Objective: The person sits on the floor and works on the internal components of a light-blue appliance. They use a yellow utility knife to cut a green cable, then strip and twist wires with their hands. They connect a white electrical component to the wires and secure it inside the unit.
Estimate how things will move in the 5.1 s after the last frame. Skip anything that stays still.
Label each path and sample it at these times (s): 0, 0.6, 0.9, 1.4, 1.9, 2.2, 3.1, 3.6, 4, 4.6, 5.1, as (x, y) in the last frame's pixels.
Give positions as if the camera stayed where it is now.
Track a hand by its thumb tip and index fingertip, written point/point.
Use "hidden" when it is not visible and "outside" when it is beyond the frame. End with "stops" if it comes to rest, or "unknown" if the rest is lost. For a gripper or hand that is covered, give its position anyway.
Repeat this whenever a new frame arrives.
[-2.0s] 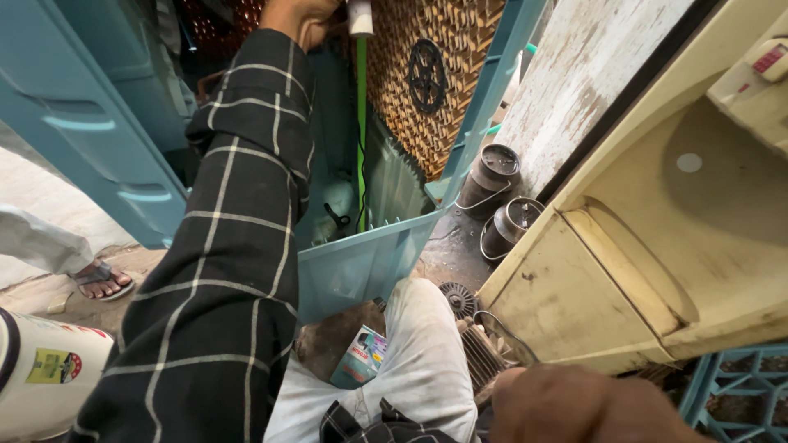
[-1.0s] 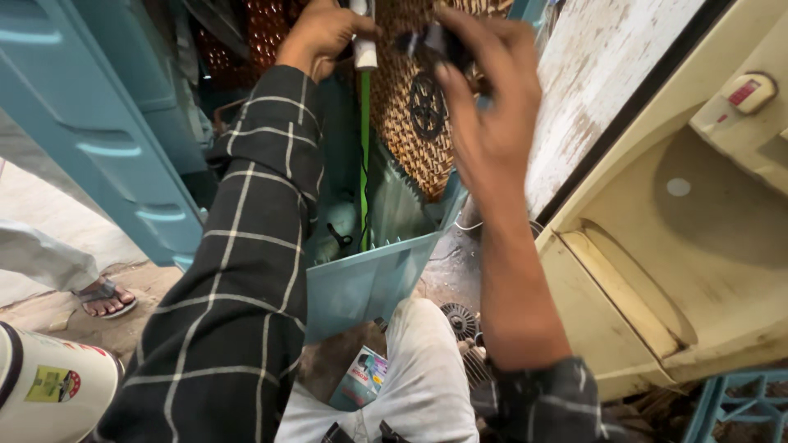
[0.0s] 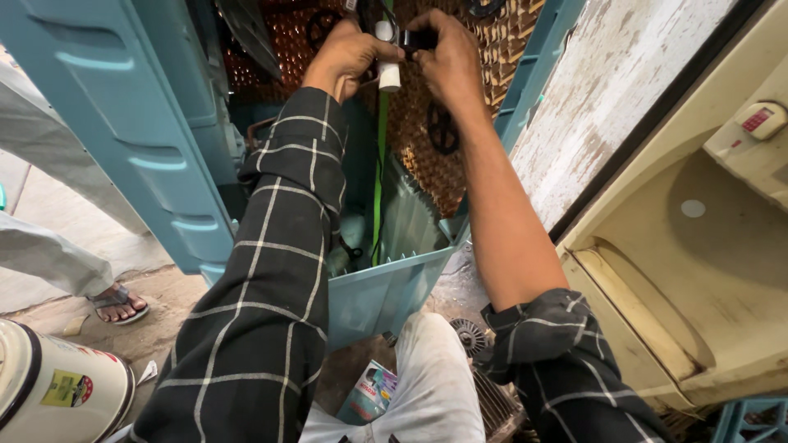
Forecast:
black electrical tape roll: (420, 39) (426, 33) (376, 10) hidden hidden hidden hidden hidden hidden hidden hidden
left hand: (397, 54)/(393, 42) (398, 49)/(396, 46) (390, 45)/(394, 36) (378, 39)/(382, 31) (370, 37)/(375, 35) (354, 22)/(367, 24) (345, 33)/(352, 44) (351, 47)/(344, 51) (358, 59)/(351, 67) (364, 63)/(344, 73) (388, 86)/(339, 4)
right hand: (419, 54)/(419, 27) (416, 45)/(420, 20) (378, 24)/outside (349, 19)/outside (370, 33)/(354, 1) (383, 19)/outside (358, 23)/(368, 26) (361, 23)/(367, 27) (360, 23)/(368, 40) (359, 19)/(356, 23) (364, 18)/(365, 28)

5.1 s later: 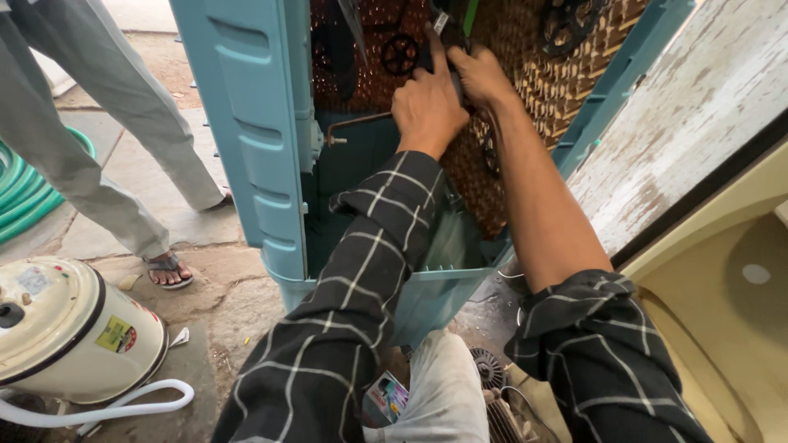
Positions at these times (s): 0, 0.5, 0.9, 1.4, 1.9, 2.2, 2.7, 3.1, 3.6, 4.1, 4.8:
black electrical tape roll: hidden hidden hidden hidden hidden hidden (470, 97) (485, 77) (496, 73) (441, 38) hidden
left hand: (454, 105)/(422, 25) (452, 93)/(419, 55) (467, 97)/(435, 80) (457, 98)/(433, 79) (446, 88)/(426, 61) (451, 100)/(424, 53) (446, 100)/(422, 51) (437, 86)/(420, 55) (444, 91)/(421, 55) (438, 95)/(433, 94) (439, 95)/(440, 103)
right hand: (443, 40)/(440, 50) (445, 45)/(438, 60) (471, 43)/(454, 58) (431, 90)/(432, 69) (437, 68)/(430, 61) (437, 74)/(440, 65) (473, 101)/(475, 92) (465, 83)/(478, 72) (481, 80)/(495, 66) (434, 55)/(448, 28) (402, 66)/(398, 54)

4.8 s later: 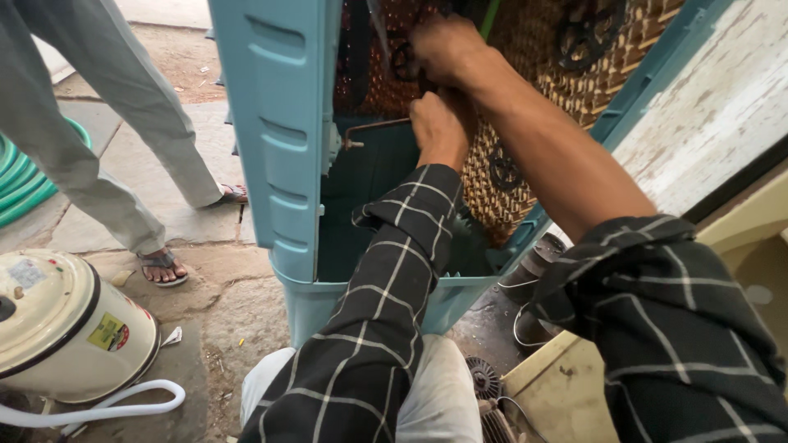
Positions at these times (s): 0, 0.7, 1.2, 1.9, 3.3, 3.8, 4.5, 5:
left hand: (458, 103)/(457, 111) (462, 101)/(462, 108) (468, 104)/(464, 97) (466, 103)/(466, 110) (461, 96)/(451, 111) (458, 100)/(451, 108) (458, 108)/(449, 101) (463, 104)/(455, 87)
right hand: (422, 71)/(418, 59) (447, 54)/(433, 4) (415, 51)/(414, 17) (435, 71)/(426, 62) (467, 77)/(493, 59) (470, 77)/(448, 82) (458, 94)/(477, 67) (474, 101)/(482, 78)

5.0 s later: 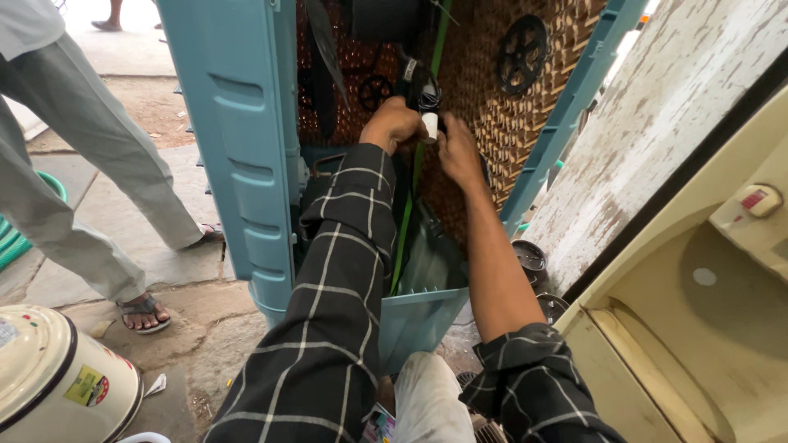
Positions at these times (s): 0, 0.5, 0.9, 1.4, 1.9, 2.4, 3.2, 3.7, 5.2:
black electrical tape roll: hidden (449, 124) (458, 118) (405, 89) hidden hidden hidden hidden hidden
left hand: (425, 131)/(418, 116) (425, 132)/(409, 99) (427, 130)/(411, 101) (419, 115)/(418, 104) (396, 113)/(394, 112) (398, 127)/(386, 119) (401, 139)/(400, 123) (410, 141)/(411, 119) (417, 141)/(407, 62)
right hand: (435, 127)/(439, 106) (444, 131)/(451, 115) (450, 127)/(458, 110) (409, 104)/(396, 90) (399, 108)/(384, 101) (386, 101)/(383, 101) (386, 94)/(378, 95) (449, 68)/(448, 52) (425, 120)/(428, 102)

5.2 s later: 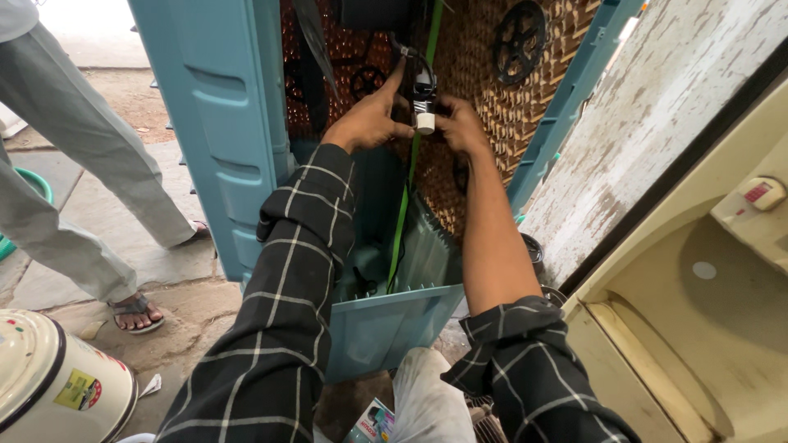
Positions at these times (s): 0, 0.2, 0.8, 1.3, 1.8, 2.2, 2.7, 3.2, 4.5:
black electrical tape roll: hidden hidden (463, 63) (392, 61) (387, 73) (383, 82) (390, 77) hidden (464, 111)
left hand: (413, 135)/(401, 52) (410, 134)/(400, 55) (412, 133)/(391, 53) (404, 129)/(348, 53) (413, 131)/(344, 53) (399, 108)/(363, 56) (392, 81)/(358, 27) (383, 94)/(351, 41) (427, 93)/(417, 79)
right hand: (421, 113)/(424, 94) (431, 100)/(430, 98) (452, 61)/(457, 51) (398, 69)/(406, 50) (398, 76)/(379, 54) (390, 84)/(354, 32) (389, 86)/(367, 43) (442, 54)/(425, 20) (452, 114)/(466, 107)

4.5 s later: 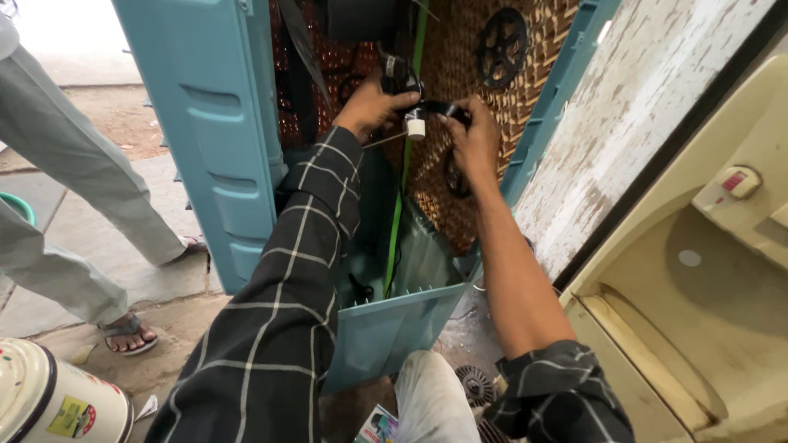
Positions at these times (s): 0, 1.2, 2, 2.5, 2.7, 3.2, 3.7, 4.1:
black electrical tape roll: (454, 114) hidden (461, 415) (739, 313) outside hidden hidden hidden
left hand: (417, 98)/(407, 85) (425, 78)/(430, 89) (422, 102)/(419, 99) (419, 110)/(397, 106) (418, 117)/(388, 109) (427, 124)/(382, 86) (365, 215)/(353, 166) (284, 272)/(202, 251)
right hand: (442, 118)/(456, 110) (406, 110)/(430, 95) (451, 421)/(448, 413) (603, 336)/(600, 329) outside outside (772, 157)/(778, 135) (442, 318)/(440, 299)

